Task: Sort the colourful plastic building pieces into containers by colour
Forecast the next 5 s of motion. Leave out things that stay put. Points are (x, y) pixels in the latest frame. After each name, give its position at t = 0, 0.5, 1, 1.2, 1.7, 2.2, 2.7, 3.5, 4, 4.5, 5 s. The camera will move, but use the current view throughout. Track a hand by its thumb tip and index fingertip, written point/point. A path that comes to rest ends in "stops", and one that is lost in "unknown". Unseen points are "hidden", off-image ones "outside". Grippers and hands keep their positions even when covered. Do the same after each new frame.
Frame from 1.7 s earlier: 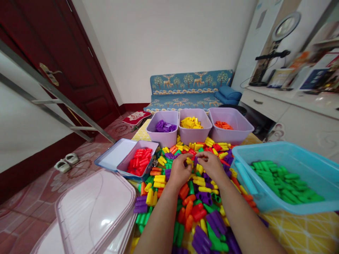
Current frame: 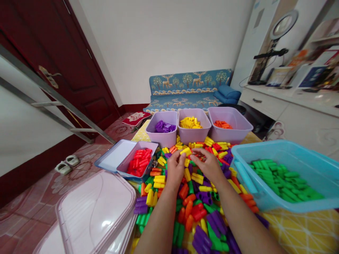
yellow building piece: (186, 152) (189, 159) (189, 155) (189, 155) (190, 154) (191, 155) (193, 122) hidden hidden hidden hidden
small purple building piece: hidden hidden hidden hidden hidden hidden hidden hidden hidden (187, 160) (187, 152)
left hand: (185, 153)/(188, 152) (183, 153)/(184, 150) (185, 155)/(187, 152) (185, 158)/(188, 152) (188, 159)/(189, 151) (186, 153)/(189, 154) (177, 152)/(182, 154) (181, 165)/(180, 152) (187, 167)/(190, 151) (193, 161)/(192, 154) (187, 155)/(184, 150)
right hand: (192, 156)/(191, 151) (192, 159)/(190, 157) (191, 159)/(190, 154) (191, 158)/(190, 154) (191, 157)/(191, 153) (192, 157)/(192, 154) (199, 132)/(202, 122) (202, 169)/(195, 153) (193, 170)/(185, 155) (194, 155)/(193, 154) (192, 157)/(192, 153)

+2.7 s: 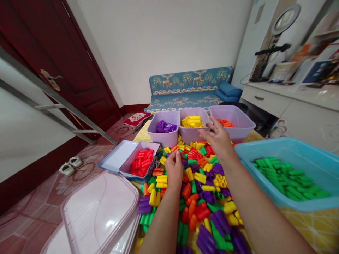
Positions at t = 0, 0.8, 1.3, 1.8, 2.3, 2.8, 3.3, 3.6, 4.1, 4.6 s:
small purple building piece: hidden hidden hidden (189, 159) (189, 152) (196, 155) (165, 123) hidden hidden hidden
left hand: (179, 151)/(184, 154) (183, 164)/(182, 152) (189, 166)/(193, 150) (196, 160)/(194, 153) (189, 154)/(186, 149) (187, 159)/(189, 159) (183, 161)/(182, 148) (185, 163)/(180, 149) (187, 163)/(187, 151) (193, 160)/(194, 154)
right hand: (201, 131)/(204, 121) (205, 168)/(197, 152) (195, 169)/(187, 155) (196, 154)/(195, 153) (195, 156)/(194, 152) (198, 157)/(196, 153) (188, 141)/(184, 137) (189, 159)/(182, 151) (193, 163)/(184, 155) (199, 166)/(195, 158)

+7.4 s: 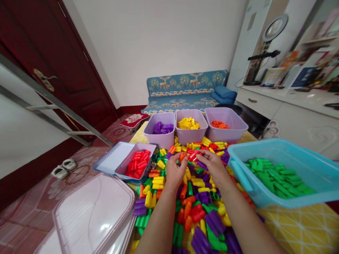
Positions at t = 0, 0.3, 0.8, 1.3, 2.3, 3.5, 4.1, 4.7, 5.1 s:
red building piece: (193, 156) (190, 156) (143, 151) hidden hidden hidden hidden hidden hidden
left hand: (187, 157)/(188, 155) (193, 160)/(191, 154) (142, 153)/(150, 149) (188, 163)/(185, 150) (191, 159)/(190, 158) (183, 162)/(183, 150) (186, 169)/(192, 154) (186, 169)/(190, 152) (186, 160)/(187, 150)
right hand: (195, 155)/(194, 152) (194, 155)/(193, 151) (203, 149)/(203, 148) (194, 164)/(193, 151) (191, 160)/(189, 155) (200, 164)/(195, 161) (196, 166)/(187, 163) (195, 168)/(190, 154) (193, 164)/(187, 154)

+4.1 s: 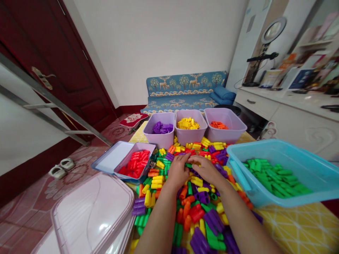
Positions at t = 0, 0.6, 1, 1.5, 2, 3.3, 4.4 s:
wide red building piece: hidden hidden (188, 160) (190, 163) (190, 156) (196, 176) (173, 149)
left hand: (185, 169)/(191, 154) (186, 169)/(190, 152) (185, 160)/(187, 149) (185, 157)/(187, 152) (191, 159)/(187, 152) (179, 156)/(181, 154) (171, 150)/(171, 147)
right hand: (195, 166)/(187, 162) (195, 168)/(189, 154) (192, 164)/(187, 153) (192, 159)/(190, 156) (193, 156)/(192, 154) (194, 169)/(192, 169) (196, 157)/(195, 150)

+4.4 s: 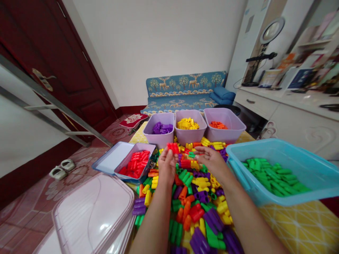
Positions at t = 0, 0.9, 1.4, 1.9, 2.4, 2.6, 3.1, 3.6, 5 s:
red building piece: (185, 164) (186, 163) (181, 157) (149, 148) hidden hidden hidden hidden hidden
wide purple building piece: hidden hidden hidden hidden (171, 157) (184, 161) (187, 156) (191, 159) (168, 119)
left hand: (170, 151)/(171, 147) (188, 167)/(191, 155) (183, 158)/(183, 151) (147, 150)/(149, 144) (174, 156)/(169, 147) (182, 167)/(181, 155) (186, 169)/(188, 154) (185, 167)/(183, 154) (180, 163)/(185, 157)
right hand: (195, 157)/(194, 150) (192, 169)/(186, 157) (190, 166)/(187, 157) (190, 164)/(188, 159) (194, 164)/(193, 159) (193, 166)/(191, 157) (194, 173)/(183, 162) (195, 166)/(191, 153) (176, 137)/(179, 126)

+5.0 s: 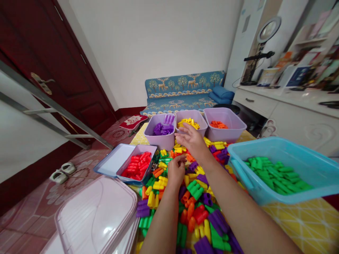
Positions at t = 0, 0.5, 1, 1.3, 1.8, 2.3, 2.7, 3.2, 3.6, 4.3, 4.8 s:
pile of mixed colourful building pieces: (193, 195) (198, 193) (197, 192) (202, 188) (194, 177) (199, 180) (195, 177) (190, 174) (192, 176) (195, 180) (194, 181)
left hand: (182, 163)/(187, 158) (181, 157)/(184, 153) (201, 142)/(206, 138) (190, 144)/(194, 140) (162, 233)/(163, 199) (164, 232)/(163, 201) (181, 222)/(183, 191) (174, 184)/(173, 165) (167, 194)/(160, 175) (183, 201)/(183, 171) (136, 251)/(163, 216)
right hand: (177, 138)/(180, 127) (208, 237)/(195, 194) (194, 172)/(191, 161) outside (212, 209)/(209, 186) outside/(255, 217) (212, 217)/(215, 188) (199, 170)/(201, 154) (197, 176)/(199, 163) (206, 179)/(204, 168) outside/(184, 240)

